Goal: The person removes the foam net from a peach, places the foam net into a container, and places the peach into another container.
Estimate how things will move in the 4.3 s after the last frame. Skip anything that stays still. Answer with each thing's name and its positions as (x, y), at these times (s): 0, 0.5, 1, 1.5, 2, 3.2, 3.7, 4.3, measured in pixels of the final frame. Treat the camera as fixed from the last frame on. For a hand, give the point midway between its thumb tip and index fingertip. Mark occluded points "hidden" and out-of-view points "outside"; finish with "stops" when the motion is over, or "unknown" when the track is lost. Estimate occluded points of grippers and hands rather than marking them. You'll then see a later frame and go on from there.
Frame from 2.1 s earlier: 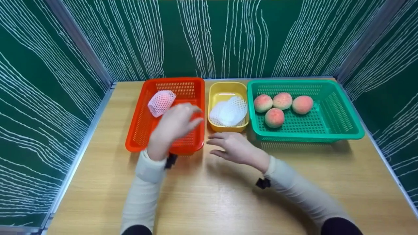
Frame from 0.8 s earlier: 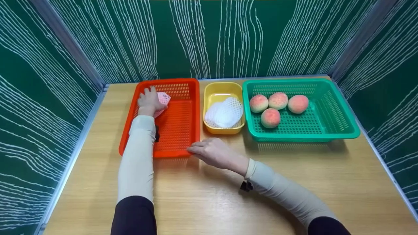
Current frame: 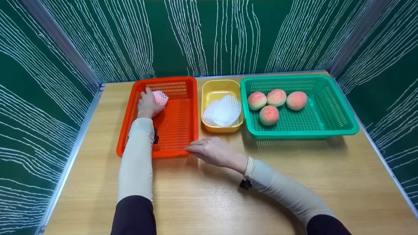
pink peach: (158, 99) (166, 96) (187, 106) (210, 134) (230, 154) (234, 157) (234, 156) (235, 147)
white foam net: (159, 99) (167, 98) (189, 109) (214, 138) (234, 157) (236, 159) (237, 157) (236, 149)
left hand: (164, 96) (174, 90) (199, 103) (220, 127) (240, 148) (242, 153) (244, 152) (242, 147)
right hand: (197, 151) (198, 151) (213, 147) (246, 139) (259, 140) (258, 146) (259, 145) (262, 149)

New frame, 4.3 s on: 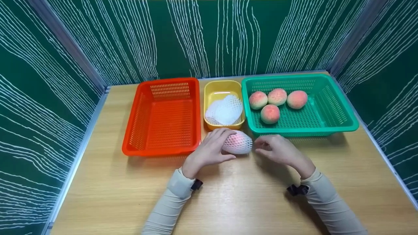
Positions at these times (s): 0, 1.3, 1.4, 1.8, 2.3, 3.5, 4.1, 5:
pink peach: (236, 142) (240, 147) (241, 147) (238, 145) (235, 146) (237, 147) (240, 149) (251, 152)
white foam net: (237, 143) (242, 148) (243, 147) (240, 146) (238, 147) (236, 148) (236, 150) (230, 151)
left hand: (244, 144) (247, 145) (247, 145) (247, 144) (246, 146) (231, 146) (226, 147) (221, 146)
right hand: (263, 147) (263, 148) (264, 147) (262, 143) (252, 146) (248, 148) (251, 149) (260, 152)

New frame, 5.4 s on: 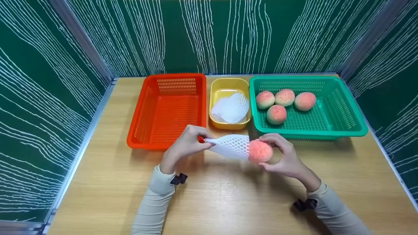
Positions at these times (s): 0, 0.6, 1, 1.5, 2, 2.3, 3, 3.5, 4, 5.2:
pink peach: (259, 151) (263, 152) (260, 151) (260, 151) (263, 151) (264, 149) (267, 146) (268, 147) (269, 140) (288, 91)
white foam net: (231, 146) (231, 98) (231, 81) (234, 89) (230, 101) stops
left hand: (222, 141) (223, 108) (232, 93) (239, 94) (239, 111) (240, 116) (243, 116) (244, 115) (247, 111) (264, 135)
right hand: (268, 152) (272, 151) (269, 151) (270, 151) (272, 151) (274, 149) (276, 147) (276, 147) (279, 139) (297, 86)

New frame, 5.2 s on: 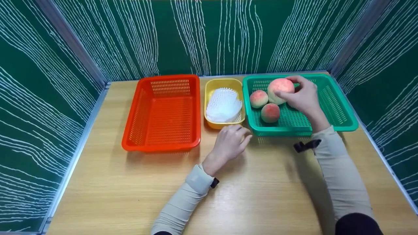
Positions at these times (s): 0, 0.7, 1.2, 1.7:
pink peach: (281, 89) (275, 87) (273, 94) (273, 94)
left hand: (259, 133) (268, 131) stops
right hand: (289, 84) (280, 81) (278, 88) (278, 90)

